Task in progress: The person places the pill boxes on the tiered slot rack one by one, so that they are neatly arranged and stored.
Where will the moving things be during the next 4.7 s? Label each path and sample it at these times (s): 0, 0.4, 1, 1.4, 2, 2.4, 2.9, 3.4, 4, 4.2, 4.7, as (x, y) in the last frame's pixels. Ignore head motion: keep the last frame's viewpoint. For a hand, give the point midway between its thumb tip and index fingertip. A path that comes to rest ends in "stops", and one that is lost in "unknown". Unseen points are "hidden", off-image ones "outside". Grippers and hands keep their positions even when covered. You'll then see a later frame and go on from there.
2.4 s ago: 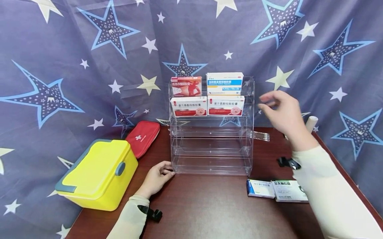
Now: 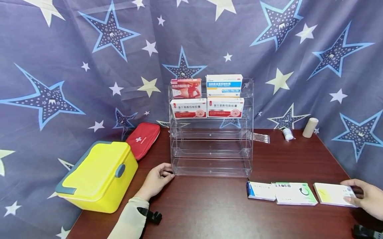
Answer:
yellow and white pill box: (336, 195) (337, 192) (336, 187) (334, 172) (293, 133) (227, 122) (200, 123) (190, 127) (189, 131) stops
right hand: (337, 190) (341, 187) (345, 182) (347, 169) (306, 135) (236, 118) (207, 118) (196, 123) (196, 126) stops

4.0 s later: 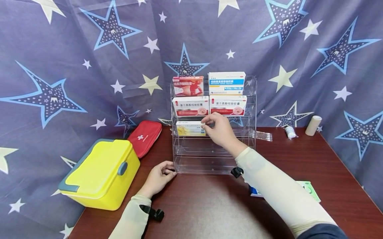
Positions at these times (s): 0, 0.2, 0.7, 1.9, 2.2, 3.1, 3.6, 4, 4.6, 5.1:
right hand: (198, 124) (198, 124) (198, 125) (264, 152) (293, 168) (302, 182) (303, 184) (305, 185) (307, 182) (311, 176)

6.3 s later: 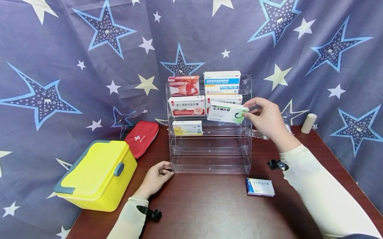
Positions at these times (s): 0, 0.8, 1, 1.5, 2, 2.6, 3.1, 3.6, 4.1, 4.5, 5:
green and white pill box: (227, 113) (222, 124) stops
right hand: (239, 111) (233, 121) (233, 121) (233, 122) (232, 122) (233, 122) (247, 126) (263, 166) (264, 181) (264, 184) (266, 186)

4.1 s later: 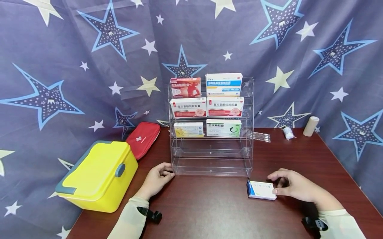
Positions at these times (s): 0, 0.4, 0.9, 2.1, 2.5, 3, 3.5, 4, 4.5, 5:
small blue and white pill box: (262, 190) (262, 190) (263, 192) (264, 192) (259, 182) (223, 153) (199, 144) (190, 148) (187, 149) (186, 150)
right hand: (265, 184) (265, 186) (267, 189) (269, 187) (264, 179) (230, 152) (204, 143) (194, 147) stops

